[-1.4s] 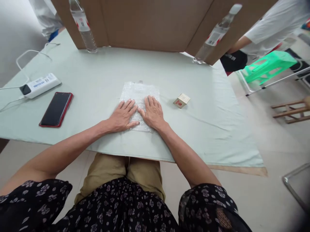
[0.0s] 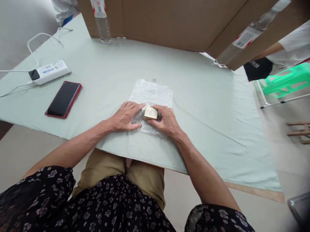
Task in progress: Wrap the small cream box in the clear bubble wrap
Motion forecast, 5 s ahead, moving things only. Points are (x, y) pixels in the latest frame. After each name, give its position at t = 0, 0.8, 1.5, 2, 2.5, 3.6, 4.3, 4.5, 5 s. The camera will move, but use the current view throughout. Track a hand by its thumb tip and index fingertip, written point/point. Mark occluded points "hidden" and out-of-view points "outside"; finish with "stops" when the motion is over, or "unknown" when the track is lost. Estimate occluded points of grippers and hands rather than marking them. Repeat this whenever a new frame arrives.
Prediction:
left hand: (139, 124)/(146, 105) (139, 124)/(146, 106) (144, 123)/(143, 117) (140, 123)/(141, 124) (142, 124)/(142, 123) (148, 111)/(144, 112) (147, 112)/(144, 113) (149, 112)/(145, 113) (150, 112)/(147, 109)
right hand: (147, 119)/(148, 107) (149, 121)/(152, 106) (157, 119)/(156, 120) (152, 120)/(152, 106) (150, 112)/(150, 102) (153, 113)/(155, 115) (155, 113)/(157, 113) (158, 113)/(160, 115) (148, 120)/(145, 116)

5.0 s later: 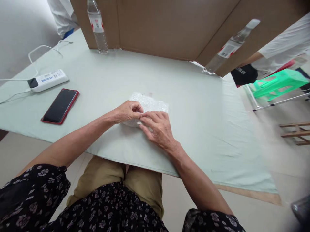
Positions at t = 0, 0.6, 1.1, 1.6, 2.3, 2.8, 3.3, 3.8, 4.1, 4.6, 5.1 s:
small cream box: (143, 120) (143, 120) (143, 121) (145, 120) (148, 123) (150, 124) (150, 125) (147, 124) stops
clear bubble wrap sheet: (148, 110) (146, 111) (146, 111) (150, 111) (154, 114) (153, 115) (153, 115) (150, 113) (149, 110) stops
left hand: (144, 117)/(141, 114) (128, 116)/(127, 109) (129, 118)/(123, 115) (135, 116)/(131, 116) (141, 121)/(144, 120) (144, 122)/(147, 119) (144, 121)/(148, 119) (146, 122)/(148, 121) (145, 122)/(148, 121) (143, 125)/(149, 115) (146, 122)/(145, 116)
right hand: (142, 124)/(140, 121) (141, 123)/(137, 119) (143, 123)/(138, 120) (143, 122)/(138, 119) (152, 121)/(150, 119) (159, 124)/(166, 116) (161, 125)/(166, 121) (153, 118)/(161, 107) (148, 119)/(153, 105) (149, 126)/(148, 110) (150, 127)/(148, 107)

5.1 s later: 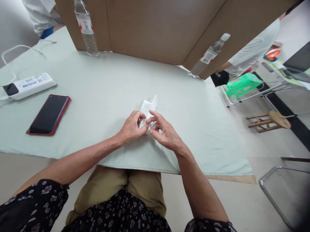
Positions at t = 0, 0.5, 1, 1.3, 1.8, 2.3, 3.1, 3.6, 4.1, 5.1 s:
small cream box: (146, 126) (147, 127) (147, 127) (147, 127) (147, 127) (146, 132) (146, 126) (144, 127) (143, 129) (144, 127)
clear bubble wrap sheet: (148, 115) (148, 116) (149, 117) (149, 117) (149, 120) (146, 131) (146, 122) (144, 123) (144, 126) (144, 126)
left hand: (145, 126)/(144, 120) (145, 127)/(152, 120) (145, 127)/(150, 119) (145, 127)/(150, 121) (144, 125)/(143, 115) (145, 130)/(145, 124) (147, 125)/(148, 117) (147, 123)/(147, 119) (147, 128)/(148, 118) (147, 119)/(145, 121)
right hand: (151, 130)/(147, 111) (152, 117)/(147, 108) (148, 110)/(151, 109) (147, 109)/(149, 109) (148, 117)/(148, 120) (148, 134)/(144, 125) (150, 117)/(147, 121) (147, 126)/(146, 120) (152, 114)/(148, 118) (148, 117)/(147, 120)

